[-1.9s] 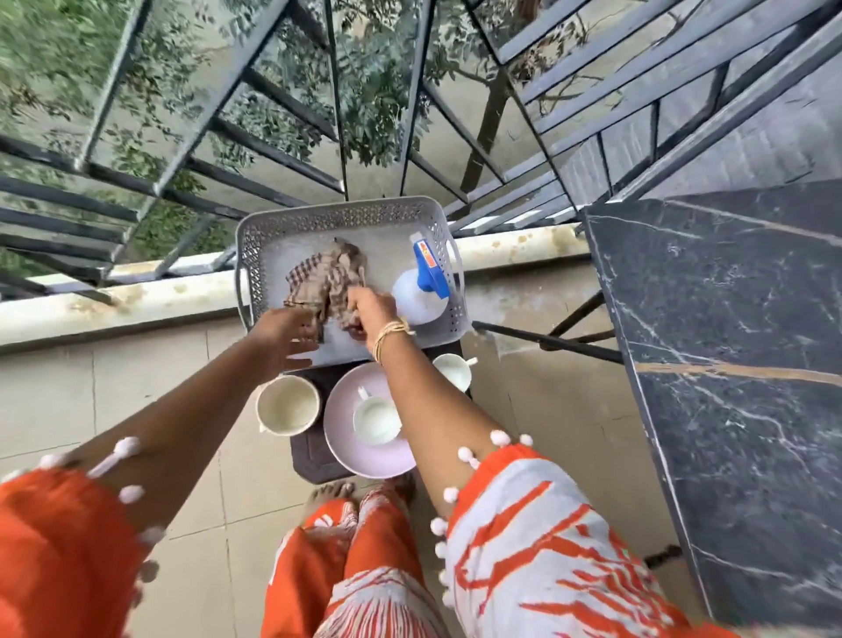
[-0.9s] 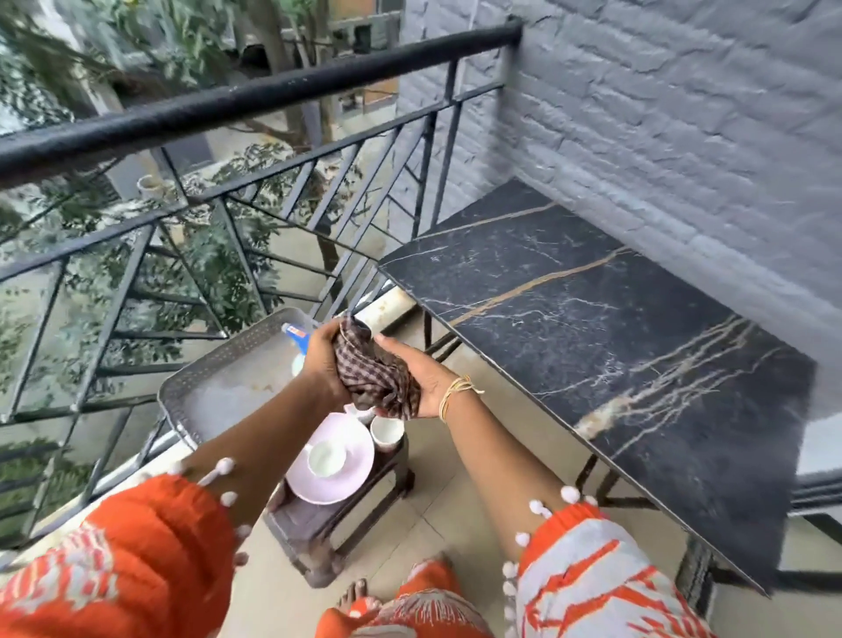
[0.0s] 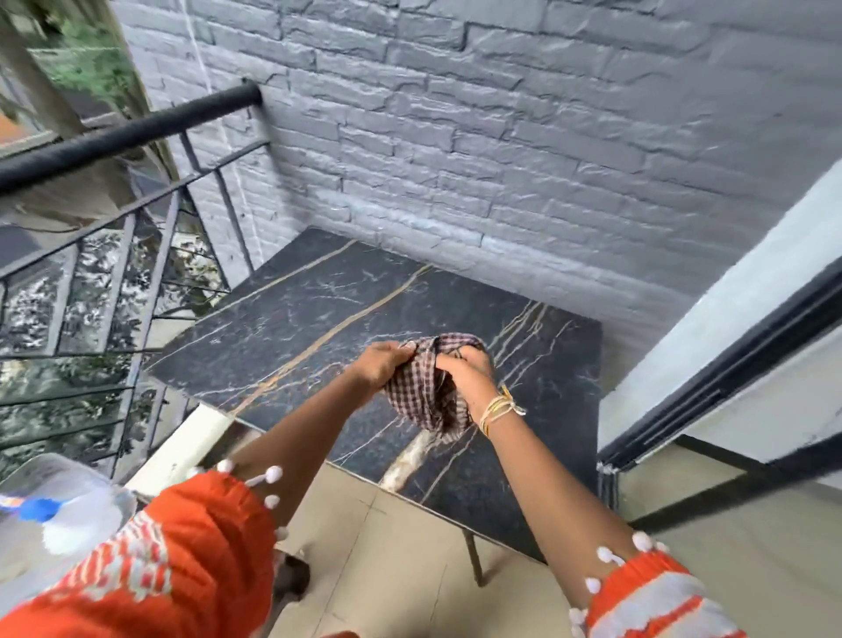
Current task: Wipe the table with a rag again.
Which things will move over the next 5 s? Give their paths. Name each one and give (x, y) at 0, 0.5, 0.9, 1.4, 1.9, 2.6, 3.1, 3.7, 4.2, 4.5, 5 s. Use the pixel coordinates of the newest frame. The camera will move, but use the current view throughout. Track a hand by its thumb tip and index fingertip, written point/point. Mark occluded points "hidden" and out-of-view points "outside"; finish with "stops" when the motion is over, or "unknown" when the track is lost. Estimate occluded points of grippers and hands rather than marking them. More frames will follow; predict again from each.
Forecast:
brown checkered rag: (432, 387) (446, 357) (465, 333) (482, 348) (473, 356) (416, 308) (518, 334) (437, 309) (566, 369) (499, 336) (520, 366)
left hand: (417, 349)/(410, 362) (458, 305)/(459, 311) (481, 292)/(472, 296) (475, 312)/(468, 309) (423, 308)/(422, 293) (396, 297)/(394, 288) (397, 302)/(394, 288) (407, 306)/(408, 295) (414, 308)/(419, 299) (414, 309)/(416, 301) (400, 347)/(392, 331)
right hand: (430, 360)/(442, 367) (485, 317)/(494, 321) (497, 305)/(506, 296) (514, 309)/(532, 297) (462, 330)/(471, 316) (401, 291)/(408, 275) (513, 306)/(534, 302) (439, 298)/(437, 283) (570, 347)/(586, 342) (484, 320)/(497, 306) (511, 354)/(520, 342)

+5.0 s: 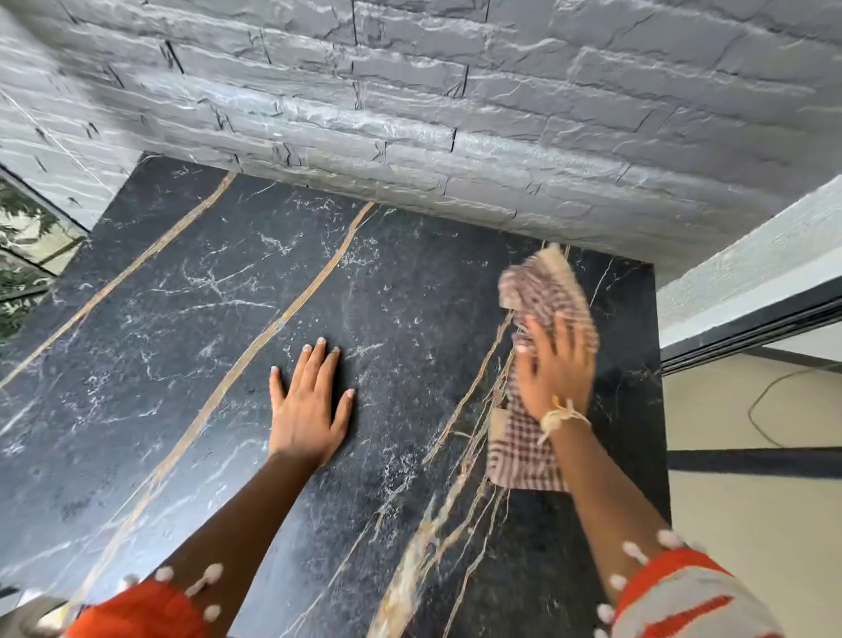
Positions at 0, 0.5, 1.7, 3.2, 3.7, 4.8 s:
brown checkered rag: (539, 368) (493, 362) (318, 306) (612, 460) (438, 472) (606, 486)
left hand: (348, 388)/(332, 352) (336, 389)/(327, 360) (330, 395)/(316, 364) (343, 447)/(317, 406) (339, 483)/(317, 435) (341, 484)/(321, 436)
right hand: (526, 353)/(535, 325) (459, 333)/(484, 303) (296, 321)/(286, 293) (592, 452)/(610, 423) (401, 467)/(412, 421) (590, 482)/(617, 458)

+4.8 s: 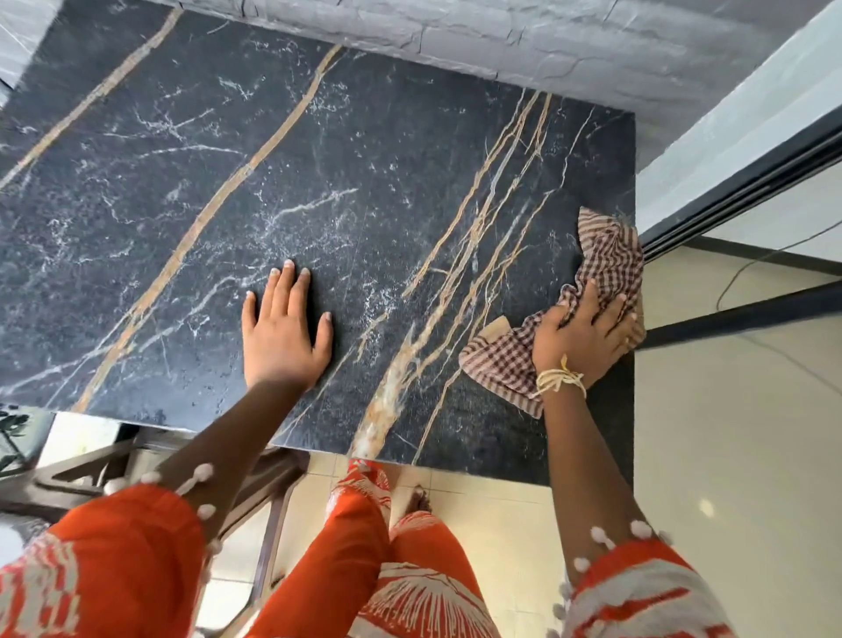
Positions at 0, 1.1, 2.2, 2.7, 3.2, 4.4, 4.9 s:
brown checkered rag: (576, 316) (553, 365) (519, 381) (577, 435) (346, 347) (396, 384) (584, 398)
left hand: (323, 313)/(300, 273) (310, 320)/(297, 284) (240, 386)/(221, 349) (311, 440)/(281, 386) (304, 471)/(298, 402) (294, 410)/(280, 355) (291, 414)/(278, 356)
right hand: (561, 311)/(588, 292) (531, 367)/(560, 342) (507, 404)/(524, 361) (558, 440)/(596, 421) (308, 415)/(314, 360) (324, 398)/(365, 352) (529, 404)/(559, 373)

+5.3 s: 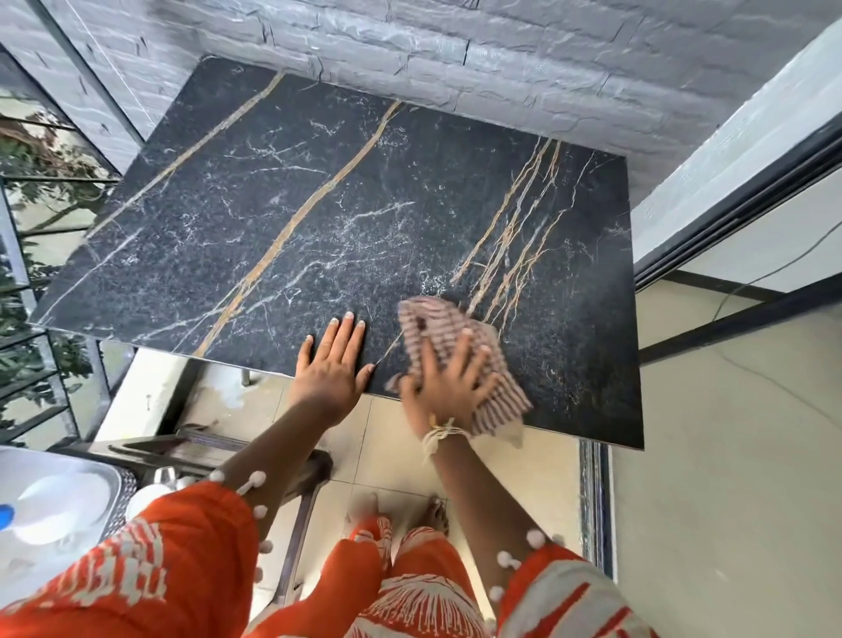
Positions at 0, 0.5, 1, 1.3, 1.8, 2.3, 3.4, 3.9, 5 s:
brown checkered rag: (458, 364) (547, 335) (392, 313) (542, 239) (478, 197) (588, 193) (462, 427) (448, 562) outside
left hand: (369, 361)/(355, 321) (359, 367)/(346, 324) (336, 307)/(317, 295) (396, 265)/(379, 251) (435, 215)/(412, 200) (437, 222)/(412, 201) (460, 441)/(454, 440) (453, 575)/(449, 581) outside
right hand: (407, 382)/(423, 345) (504, 338)/(526, 311) (378, 340)/(363, 304) (516, 242)/(528, 218) (456, 208)/(453, 186) (559, 184)/(576, 173) (487, 432)/(475, 426) (459, 568)/(429, 571) outside

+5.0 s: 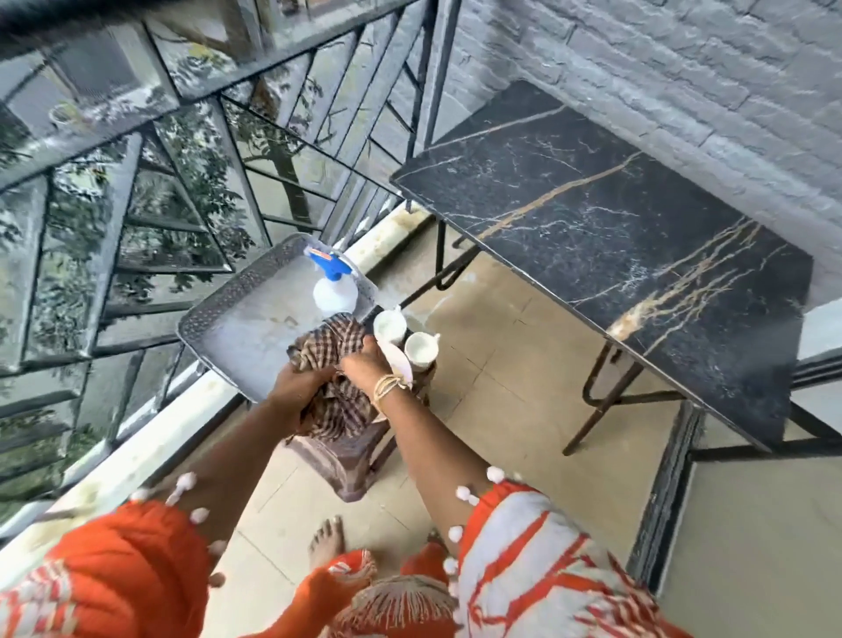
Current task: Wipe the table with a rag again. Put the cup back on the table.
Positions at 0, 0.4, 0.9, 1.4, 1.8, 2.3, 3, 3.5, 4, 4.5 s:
brown checkered rag: (334, 374) (301, 342) (285, 329) stops
large mug with red pattern: (304, 413) (304, 413) (304, 413) (304, 413) (304, 410) (305, 416) (330, 380) (477, 301) (565, 232) (570, 150)
small white cup: (363, 385) (363, 385) (363, 385) (365, 383) (367, 382) (366, 382) (403, 357) (542, 298) (626, 255) (624, 173)
left hand: (336, 369)/(330, 369) (306, 340)/(295, 333) (274, 337)/(251, 321) (300, 381)/(307, 370) (295, 412)/(290, 393) (300, 427)/(295, 415) (318, 404)/(338, 386) (477, 307)/(471, 304) (573, 223)/(566, 223) (572, 145)/(561, 149)
right hand: (342, 362)/(353, 347) (310, 337)/(318, 331) (311, 326)/(313, 316) (348, 362)/(339, 359) (367, 401)/(375, 375) (354, 401)/(377, 360) (387, 380)/(414, 345) (526, 317)/(551, 288) (623, 266)/(640, 241) (623, 183)/(632, 163)

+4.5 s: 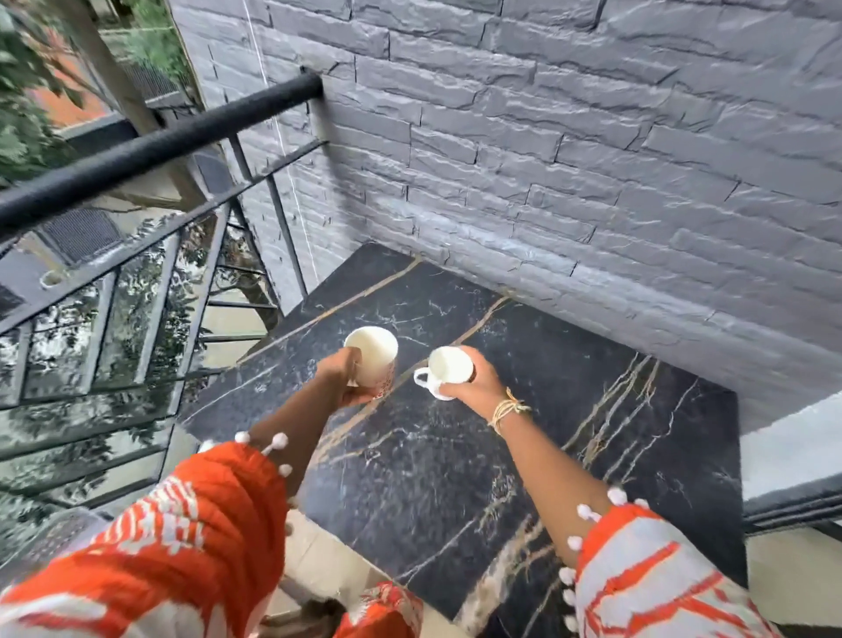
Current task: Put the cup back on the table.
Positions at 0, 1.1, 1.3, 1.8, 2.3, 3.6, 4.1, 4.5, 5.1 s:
large mug with red pattern: (371, 359) (381, 263) stops
small white cup: (447, 370) (415, 274) stops
small white cup: outside outside outside outside outside outside outside (190, 627) (200, 533)
small white cup: outside outside outside outside outside outside outside outside (251, 536)
left hand: (361, 363)/(357, 363) (371, 261)/(369, 266) (374, 263)/(370, 268) (381, 277)/(369, 292) (388, 361)/(378, 369) outside outside/(173, 627) outside/(183, 605) (222, 548)/(193, 497)
right hand: (439, 393)/(452, 357) (412, 285)/(412, 259) (414, 288)/(418, 256) (411, 328)/(437, 297) (397, 409)/(404, 378) outside/(222, 637) outside/(221, 637) outside/(240, 620) (248, 565)/(270, 496)

